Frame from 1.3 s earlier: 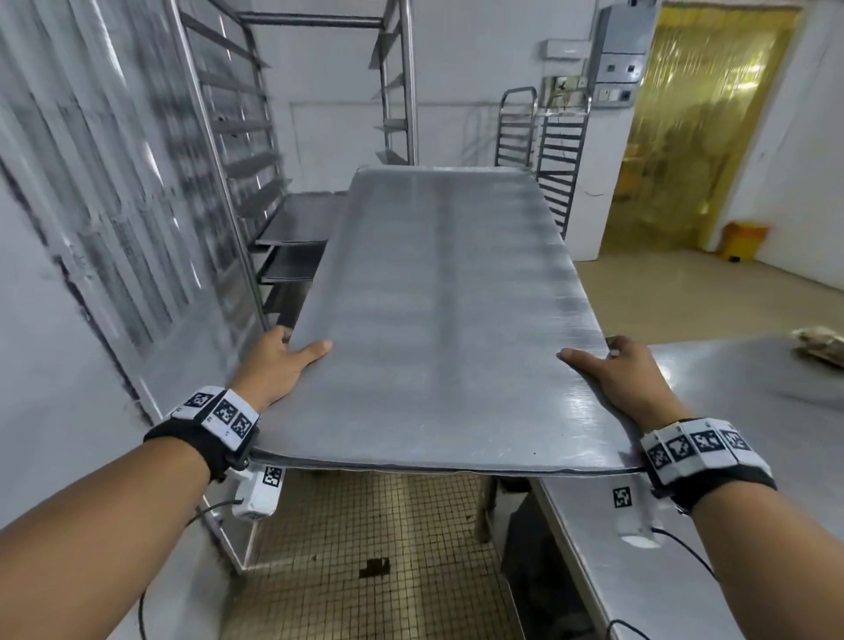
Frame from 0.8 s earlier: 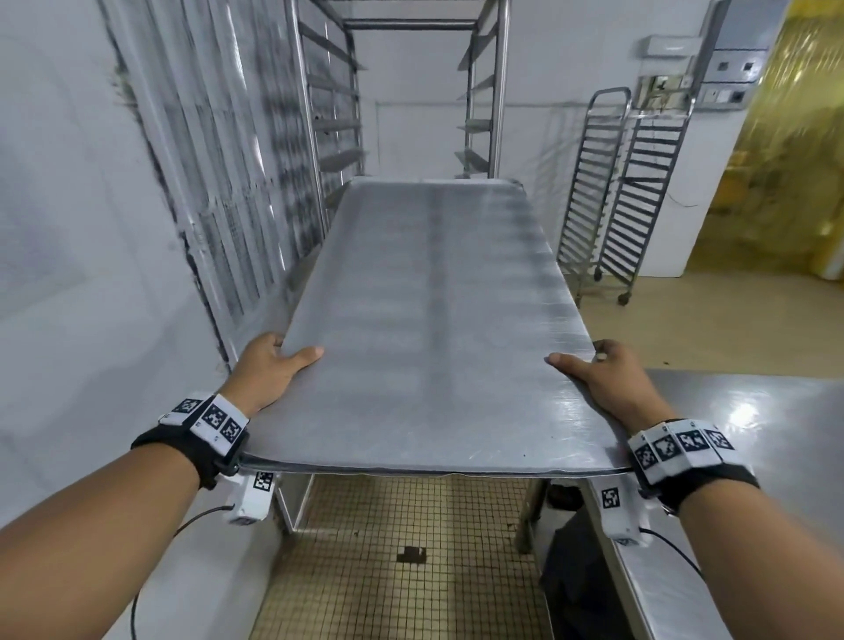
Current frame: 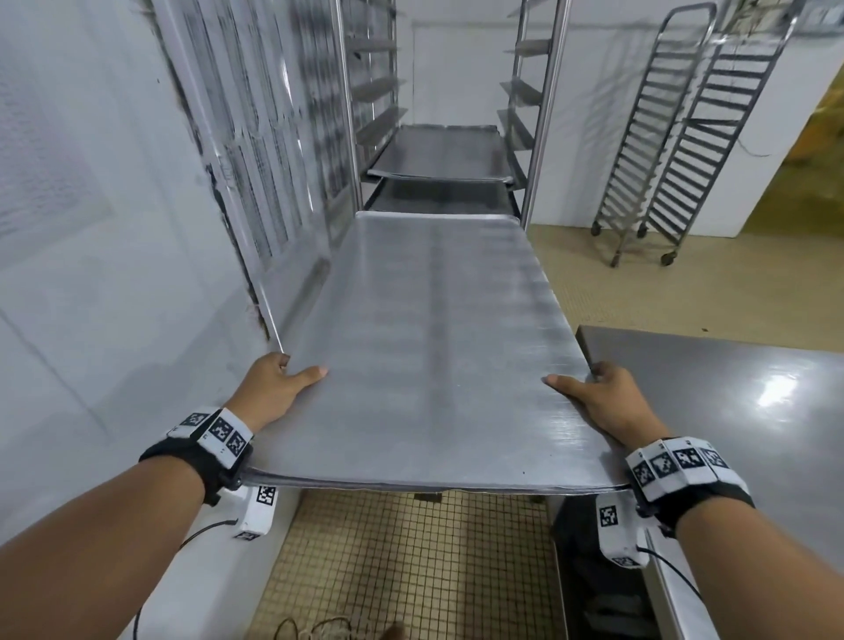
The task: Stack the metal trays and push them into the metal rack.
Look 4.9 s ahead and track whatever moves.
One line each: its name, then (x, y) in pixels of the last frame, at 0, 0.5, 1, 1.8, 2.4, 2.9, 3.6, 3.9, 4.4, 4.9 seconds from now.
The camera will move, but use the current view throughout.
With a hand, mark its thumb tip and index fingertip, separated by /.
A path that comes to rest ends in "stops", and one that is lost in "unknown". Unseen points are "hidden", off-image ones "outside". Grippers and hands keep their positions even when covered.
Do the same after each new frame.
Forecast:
stack of flat metal trays: (437, 340) (430, 332) (423, 306) (438, 275) (436, 261) (435, 260) (433, 244) (435, 242) (436, 242) (436, 230)
left hand: (326, 367)/(312, 372) (336, 351)/(317, 365) (345, 319)/(326, 332) (375, 287)/(364, 296) (380, 264)/(373, 266) (383, 250)/(376, 252) (416, 276)/(412, 285) (418, 268)/(417, 271) (419, 250)/(421, 249) (373, 211)/(359, 222)
right hand: (546, 376)/(571, 377) (525, 359)/(550, 376) (504, 333)/(523, 341) (500, 295)/(517, 302) (489, 268)/(506, 278) (486, 256)/(502, 263) (446, 275)/(447, 278) (448, 268)/(449, 267) (448, 247)/(448, 245) (518, 216)/(533, 226)

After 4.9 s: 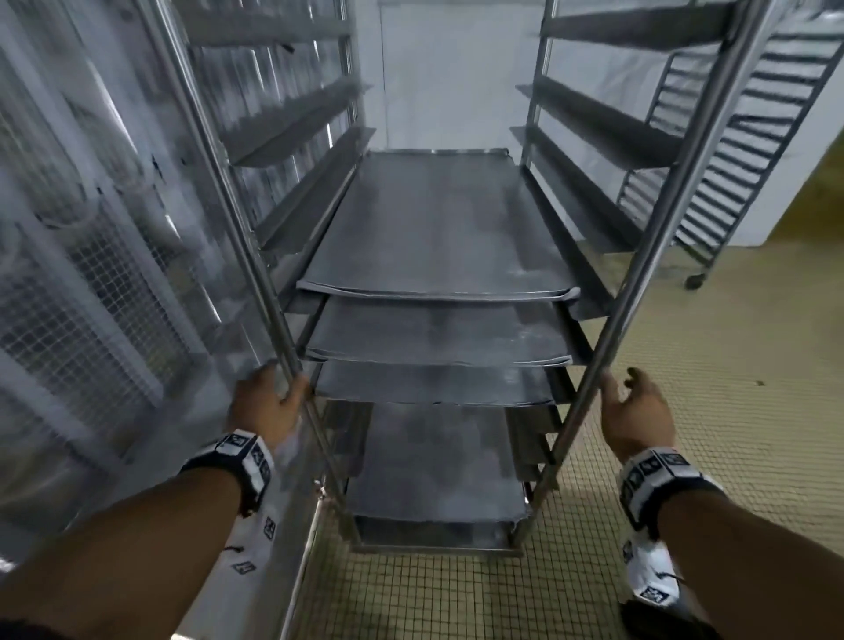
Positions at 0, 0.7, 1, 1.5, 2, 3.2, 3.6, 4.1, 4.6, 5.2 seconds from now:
stack of flat metal trays: (435, 383) (447, 381) (445, 363) (445, 333) (436, 248) (438, 147) (435, 134) (443, 117) (442, 109) (441, 101)
tall steel tray rack: (439, 251) (445, 211) (444, 203) (447, 195) (447, 156) (442, 105) (440, 98) (445, 88) (446, 83) (446, 78)
left hand: (308, 370)/(287, 373) (184, 3)/outside (176, 24)/(137, 15) (210, 38)/(180, 38) (288, 38)/(266, 34) (363, 41)/(350, 38) (369, 40)/(357, 38) (385, 37)/(376, 36) (393, 37)/(386, 37) (397, 37)/(389, 37)
right hand: (604, 372)/(626, 378) (756, 14)/(764, 27) (744, 19)/(748, 55) (722, 26)/(722, 61) (635, 31)/(644, 53) (534, 40)/(542, 52) (520, 43)/(527, 51) (514, 38)/(520, 46) (508, 37)/(514, 45) (503, 38)/(507, 46)

